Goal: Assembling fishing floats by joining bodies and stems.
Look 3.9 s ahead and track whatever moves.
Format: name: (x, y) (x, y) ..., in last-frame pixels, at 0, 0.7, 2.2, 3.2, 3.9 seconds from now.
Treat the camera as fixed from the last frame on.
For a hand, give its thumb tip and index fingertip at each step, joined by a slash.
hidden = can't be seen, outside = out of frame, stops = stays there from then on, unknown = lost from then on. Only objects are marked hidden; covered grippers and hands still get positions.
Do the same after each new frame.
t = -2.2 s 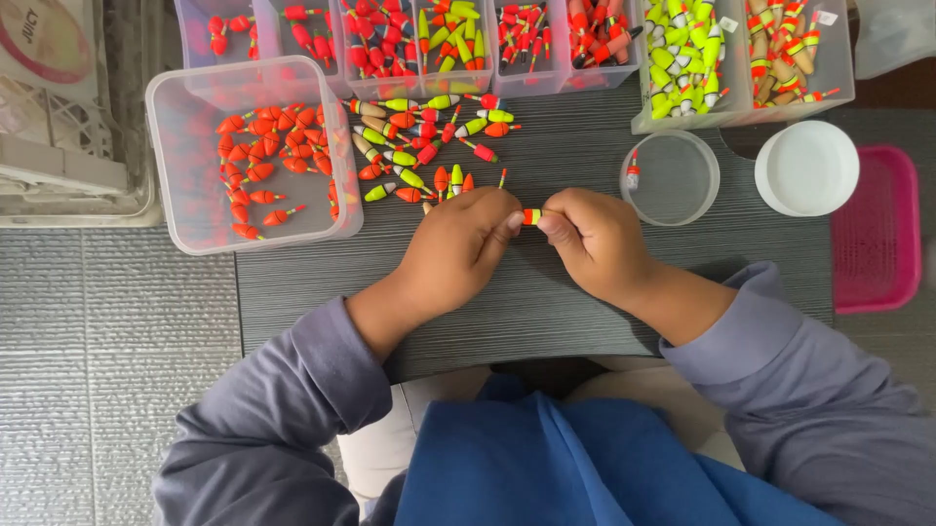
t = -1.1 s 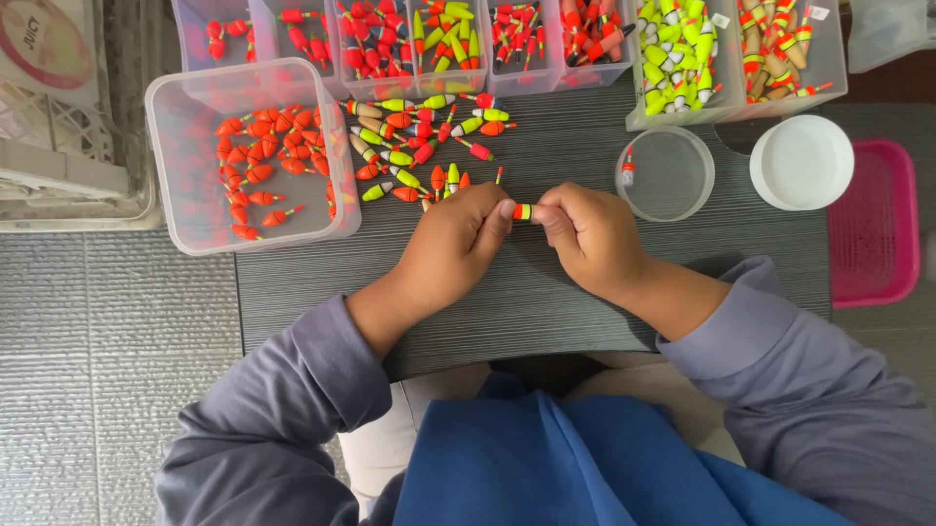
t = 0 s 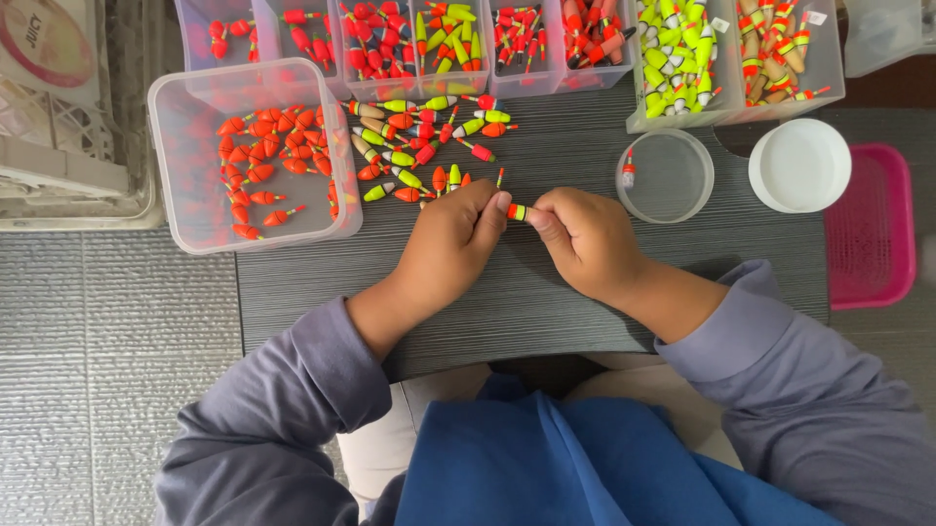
tan float with orange and yellow bands: (519, 213) (524, 212) (621, 113) hidden hidden
small red float: hidden hidden hidden (496, 198) (519, 209)
left hand: (500, 194)/(503, 224) (504, 194)/(507, 220) (523, 219)/(523, 205) (547, 259)/(556, 249) (511, 207)/(516, 214)
right hand: (537, 208)/(535, 218) (526, 218)/(532, 220) (625, 125)/(636, 121) (512, 197)/(511, 186) (524, 210)/(525, 215)

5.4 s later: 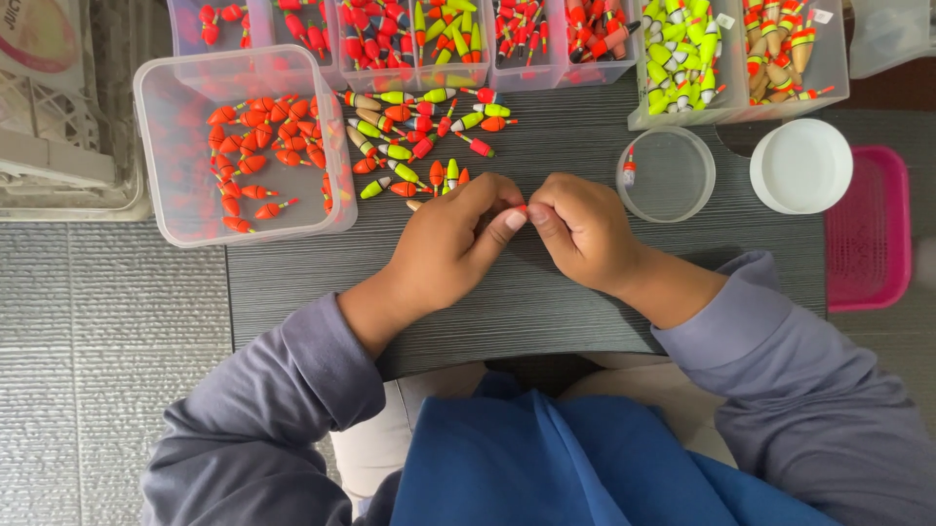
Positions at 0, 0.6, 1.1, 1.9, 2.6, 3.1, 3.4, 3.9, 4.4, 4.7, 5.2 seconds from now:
tan float with orange and yellow bands: (415, 205) (415, 205) (415, 205) (415, 205) (415, 205) (415, 205) (415, 205) (415, 205) (415, 205) (415, 205) (467, 196)
left hand: (517, 214)/(521, 202) (521, 219)/(517, 208) (523, 223)/(517, 207) (518, 216)/(521, 208) (520, 223)/(517, 209) (524, 223)/(520, 209) (521, 219)/(522, 208) (522, 221)/(525, 212) (366, 158)/(361, 136) (207, 31)/outside (412, 234)/(425, 209)
right hand: (537, 199)/(537, 225) (534, 198)/(535, 221) (532, 196)/(535, 221) (533, 197)/(540, 220) (532, 197)/(538, 226) (535, 197)/(539, 222) (541, 201)/(541, 225) (539, 207)/(541, 222) (534, 200)/(531, 221) (530, 212)/(526, 214) (522, 206)/(518, 206)

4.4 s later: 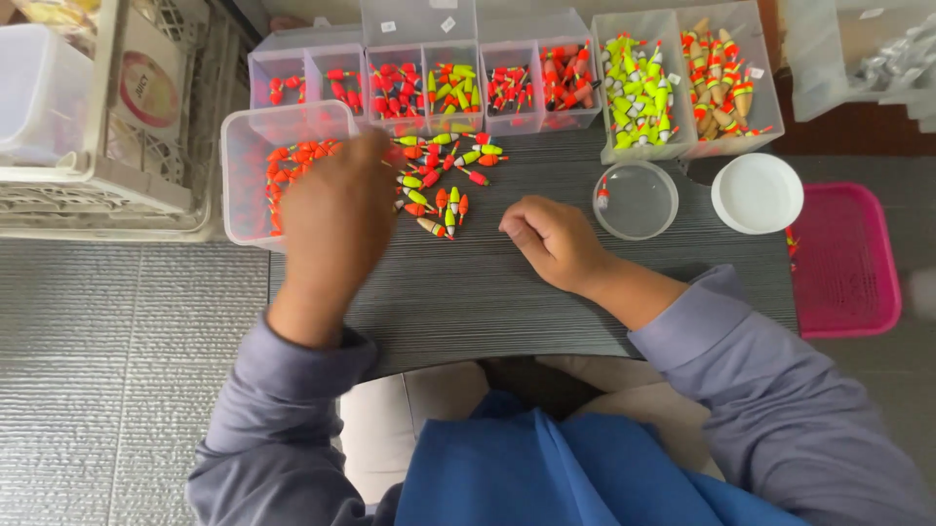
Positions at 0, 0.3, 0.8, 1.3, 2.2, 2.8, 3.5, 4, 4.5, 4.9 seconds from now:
tan float with orange and yellow bands: (433, 226) (433, 226) (469, 219) (506, 211) (510, 222) (504, 219) stops
left hand: (380, 181)/(376, 163) (275, 94)/(240, 70) (418, 250)/(430, 230) (506, 219)/(511, 211) (502, 230)/(504, 228) (491, 210)/(502, 225) (484, 204)/(501, 227) (489, 207)/(504, 220) (488, 208)/(503, 217) (496, 217)/(500, 206)
right hand: (510, 213)/(510, 232) (509, 224)/(507, 229) (505, 222)/(502, 223) (520, 198)/(522, 213) (517, 203)/(525, 227) stops

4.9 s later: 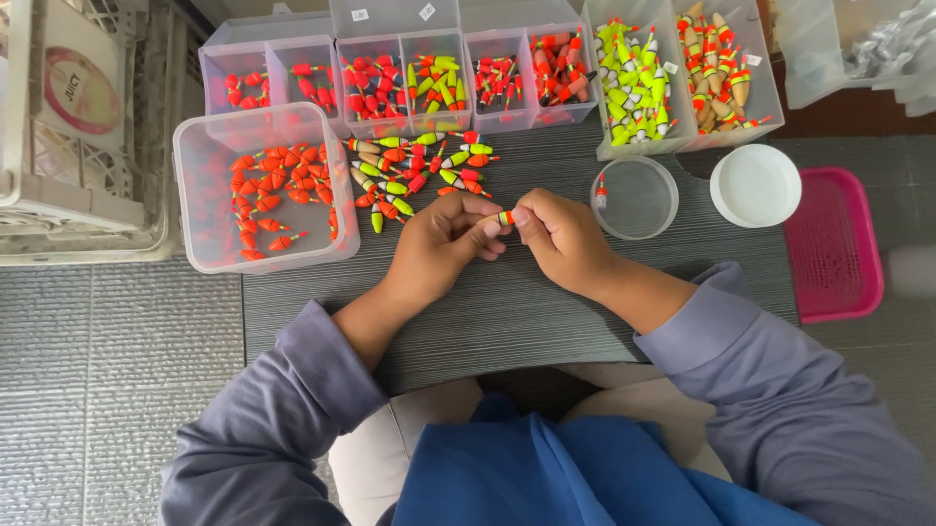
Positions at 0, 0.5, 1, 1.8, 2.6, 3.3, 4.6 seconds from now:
tan float with orange and yellow bands: (502, 219) (498, 219) (498, 218) (661, 73) hidden hidden hidden
yellow and white float: hidden hidden hidden hidden hidden (464, 221) (480, 206)
left hand: (496, 225)/(500, 212) (496, 227)/(492, 205) (496, 228)/(495, 209) (479, 213)/(478, 189) (452, 198)/(458, 186) (448, 190)/(465, 223) (473, 204)/(477, 212)
right hand: (519, 206)/(523, 230) (516, 210)/(518, 232) (520, 210)/(520, 232) (681, 83)/(684, 88) (454, 237)/(473, 228) (472, 226)/(470, 224) (496, 189)/(493, 214)

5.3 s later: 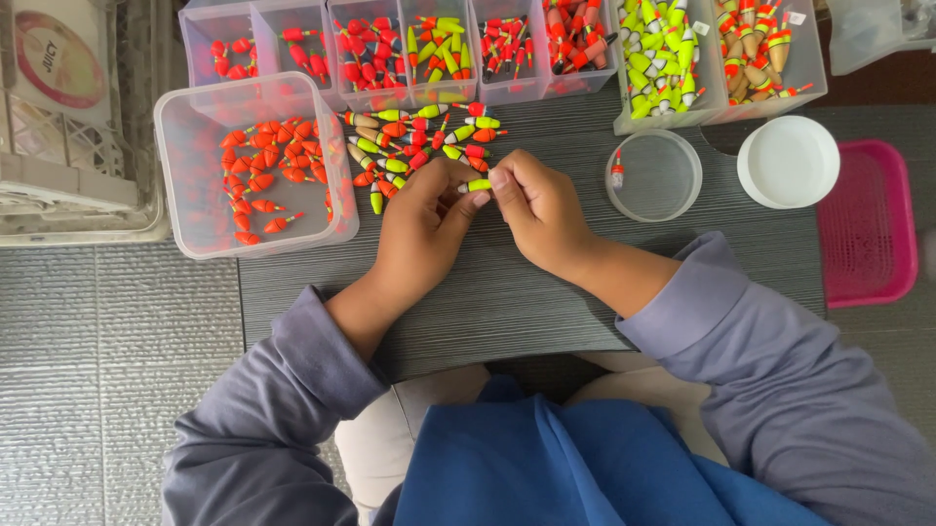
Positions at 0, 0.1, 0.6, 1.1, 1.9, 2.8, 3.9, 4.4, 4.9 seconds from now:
left hand: (480, 188)/(478, 179) (479, 188)/(478, 177) (480, 190)/(478, 180) (475, 190)/(477, 177) (469, 182)/(483, 192) (465, 178)/(478, 174) (473, 185)/(477, 175) (474, 188)/(478, 175) (449, 191)/(455, 157)
right hand: (502, 167)/(499, 195) (504, 166)/(499, 196) (504, 164)/(498, 193) (503, 167)/(497, 195) (505, 168)/(500, 193) (498, 165)/(492, 193) (497, 168)/(494, 199) (492, 171)/(492, 202) (715, 29)/(727, 45)

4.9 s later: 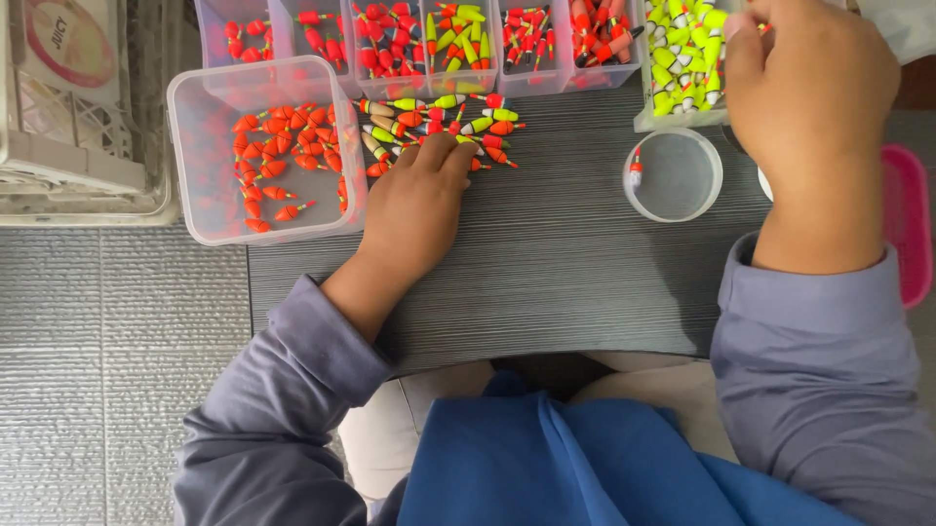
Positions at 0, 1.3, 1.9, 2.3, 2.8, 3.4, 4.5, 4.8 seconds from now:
orange float: hidden (492, 186) (490, 184) (495, 181) (496, 179) (497, 179) (497, 169) (499, 169)
left hand: (461, 184)/(468, 150) (497, 199)/(490, 184) (504, 194)/(496, 182) (494, 185)/(497, 185) (483, 171)/(499, 188) (487, 172)/(501, 185) (497, 179)/(498, 182) (497, 183)/(503, 191)
right hand: (742, 26)/(753, 44) (512, 172)/(514, 202) (508, 168)/(509, 199) (512, 163)/(513, 194) stops

